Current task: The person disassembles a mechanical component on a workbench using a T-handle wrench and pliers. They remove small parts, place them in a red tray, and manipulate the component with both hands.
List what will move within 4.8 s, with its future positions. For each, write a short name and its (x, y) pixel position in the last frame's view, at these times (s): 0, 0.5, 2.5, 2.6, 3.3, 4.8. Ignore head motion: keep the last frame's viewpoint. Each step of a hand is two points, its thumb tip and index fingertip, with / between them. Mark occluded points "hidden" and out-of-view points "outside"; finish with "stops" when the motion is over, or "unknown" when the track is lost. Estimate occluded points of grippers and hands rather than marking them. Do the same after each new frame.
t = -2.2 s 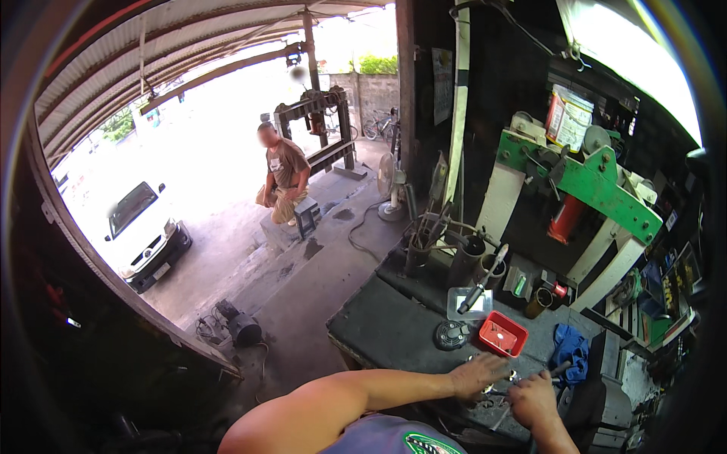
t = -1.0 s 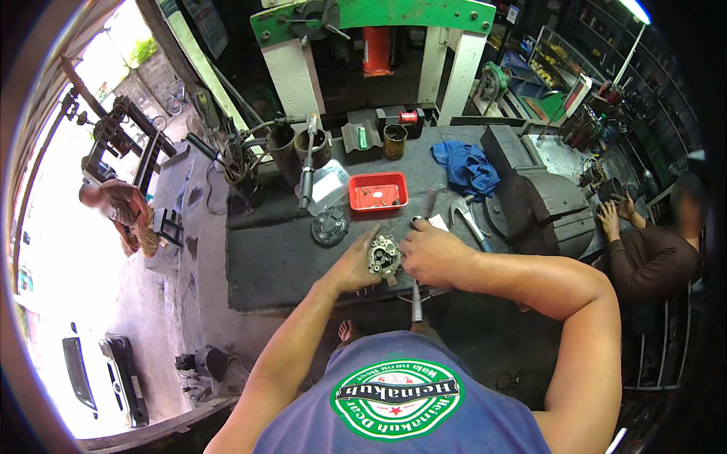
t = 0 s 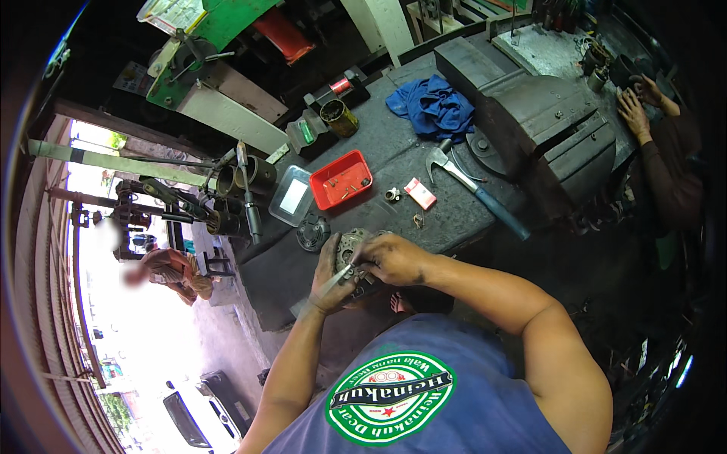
gray metal alternator: (354, 257) (357, 254) (361, 255) (361, 254) (368, 248) (371, 245)
three-way socket wrench: (350, 267) (359, 269) (366, 249) (368, 250) (361, 251) (369, 250)
left hand: (358, 278)/(335, 235) (356, 276)/(337, 235) (372, 262)/(378, 248) (372, 261)/(378, 247) (380, 257)/(382, 245) (388, 250)/(387, 239)
right hand: (362, 270)/(357, 260) (366, 274)/(361, 261) (356, 262)/(358, 243) (355, 263)/(357, 243) (368, 259)/(358, 221) (357, 254)/(364, 240)

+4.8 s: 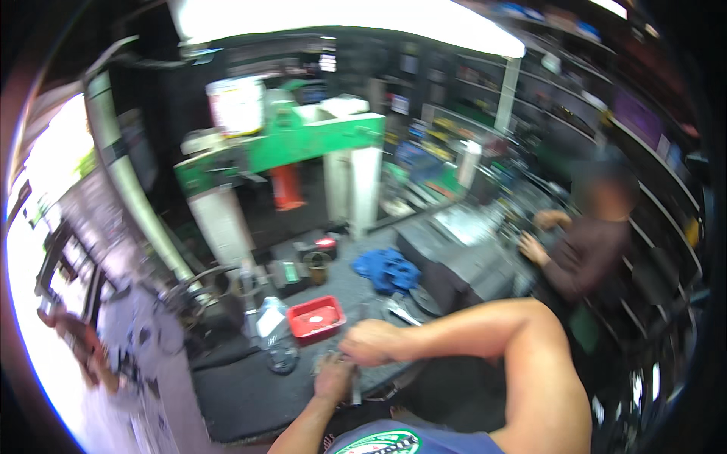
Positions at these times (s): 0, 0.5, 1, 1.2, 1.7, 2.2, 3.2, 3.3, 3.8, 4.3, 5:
three-way socket wrench: (358, 359) (365, 346) (371, 338) (370, 333) (372, 336) (369, 342) (360, 347) (367, 342) (369, 340) (360, 341) (364, 345)
left hand: (356, 371)/(354, 363) (366, 360)/(364, 353) stops
right hand: (349, 361)/(352, 352) (356, 355)/(358, 343) (370, 354)/(368, 341) (365, 345)/(370, 334) (365, 348)/(365, 340) (369, 355)/(365, 344) (367, 354)/(357, 344) (365, 356)/(371, 345) (365, 351)/(375, 342) (360, 350)/(374, 342) (360, 360)/(374, 345)

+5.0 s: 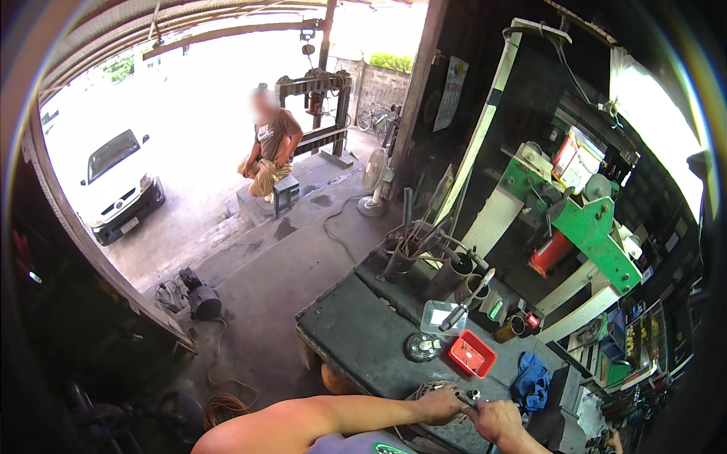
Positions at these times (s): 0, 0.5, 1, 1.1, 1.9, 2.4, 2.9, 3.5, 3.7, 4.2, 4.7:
gray metal alternator: (443, 403) (431, 400) (432, 396) (433, 394) (431, 394) (433, 394) (435, 397) (438, 398) (436, 401) (441, 395) (441, 395)
three-way socket wrench: (479, 409) (466, 410) (455, 404) (455, 405) (458, 403) (456, 405) (455, 403) (486, 418) (476, 416) (484, 402) (481, 400)
left hand: (457, 413)/(466, 410) (438, 415)/(446, 407) (434, 410)/(447, 406) (435, 410)/(449, 405) (434, 411)/(447, 405) (437, 415)/(451, 409) (443, 409)/(455, 404) (426, 409)/(452, 376) (443, 411)/(463, 391) (455, 404)/(460, 397) (450, 409)/(456, 402)
right hand: (465, 413)/(481, 415) (464, 412)/(453, 396) (448, 414)/(451, 415) (447, 415)/(451, 416) (450, 417)/(451, 415) (441, 416)/(448, 418) (445, 413)/(446, 415) (481, 421)/(478, 418) (474, 416)/(474, 415) (486, 396)/(472, 397) (474, 403)/(472, 402)

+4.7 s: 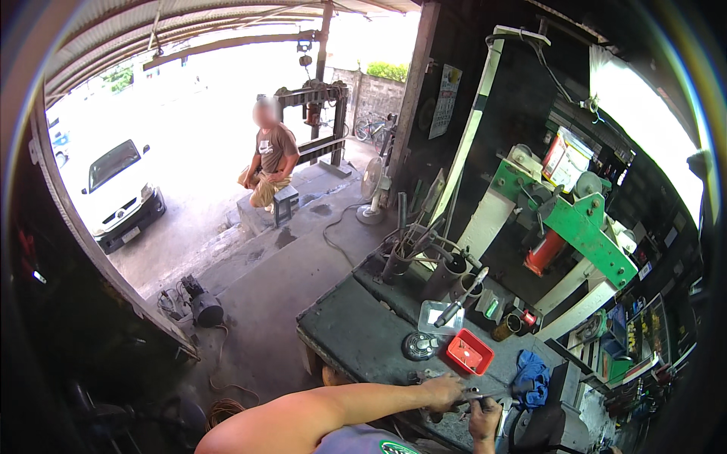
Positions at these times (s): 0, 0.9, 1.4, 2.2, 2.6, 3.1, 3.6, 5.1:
three-way socket wrench: (479, 396) (476, 393) (471, 395) (460, 390) (453, 386) (461, 390) (461, 396) (458, 396)
left hand: (449, 406)/(455, 400) (452, 403)/(459, 394) (448, 404)/(455, 394) (434, 398)/(440, 394) (438, 391)/(446, 383) (443, 397)/(447, 387) (438, 391)/(448, 383) (439, 397)/(444, 390)
right hand: (472, 400)/(471, 399) (470, 401)/(466, 395) (462, 401)/(464, 393) (451, 389)/(458, 382) (449, 388)/(452, 386) (453, 390)/(461, 386) stops

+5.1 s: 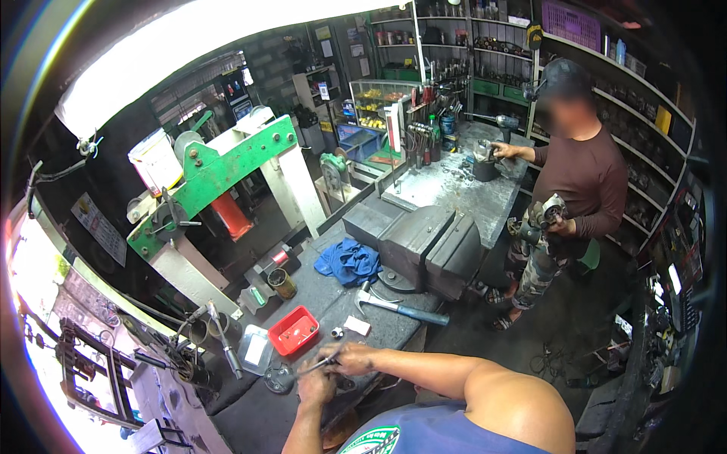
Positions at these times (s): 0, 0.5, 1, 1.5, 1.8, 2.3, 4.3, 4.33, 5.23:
gray metal alternator: (323, 379) (322, 378) (331, 372) (332, 367) (332, 367) (329, 369) (332, 371) (333, 371) (325, 377)
three-way socket wrench: (328, 361) (315, 363) (332, 346) (334, 338) (335, 342) (329, 355) (342, 348) (350, 353) (347, 364)
left hand: (333, 371)/(328, 363) (336, 372)/(328, 361) (340, 368)/(334, 352) (347, 361)/(341, 354) (347, 357)/(337, 351) (351, 368)/(350, 364) (350, 361)/(348, 360) (350, 361)/(347, 359) (347, 374)/(337, 361)
right hand: (322, 368)/(321, 358) (322, 373)/(316, 364) (334, 362)/(329, 356) (340, 350)/(331, 352) (338, 353)/(332, 348) (353, 348)/(335, 363) (349, 350)/(352, 341) (345, 353)/(350, 344) (343, 364)/(346, 357)

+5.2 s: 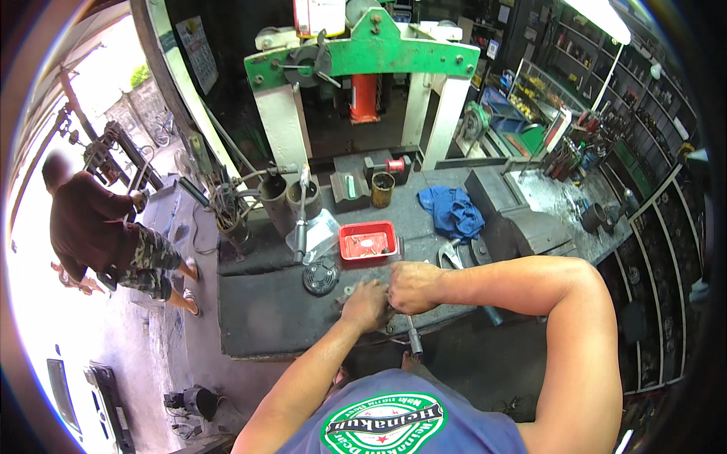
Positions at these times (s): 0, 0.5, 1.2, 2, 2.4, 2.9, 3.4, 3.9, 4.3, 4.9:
three-way socket wrench: (407, 306) (404, 297) (426, 288) (407, 293) (403, 292) (446, 246) (441, 228) stops
left hand: (391, 312)/(390, 295) (387, 310)/(388, 294) (380, 328)/(377, 281) (383, 322)/(383, 286) (382, 322)/(383, 283) (372, 337)/(355, 287) (368, 338)/(347, 299) (380, 321)/(372, 283) (352, 292)/(362, 297) (353, 280)/(368, 295)
right hand: (405, 304)/(409, 299) (400, 307)/(405, 306) (421, 295)/(422, 294) (401, 303)/(407, 300) (399, 300)/(404, 297) (442, 248)/(436, 229) (420, 257)/(417, 244) (390, 286)/(376, 302) (392, 299)/(381, 301) (394, 310)/(392, 317)

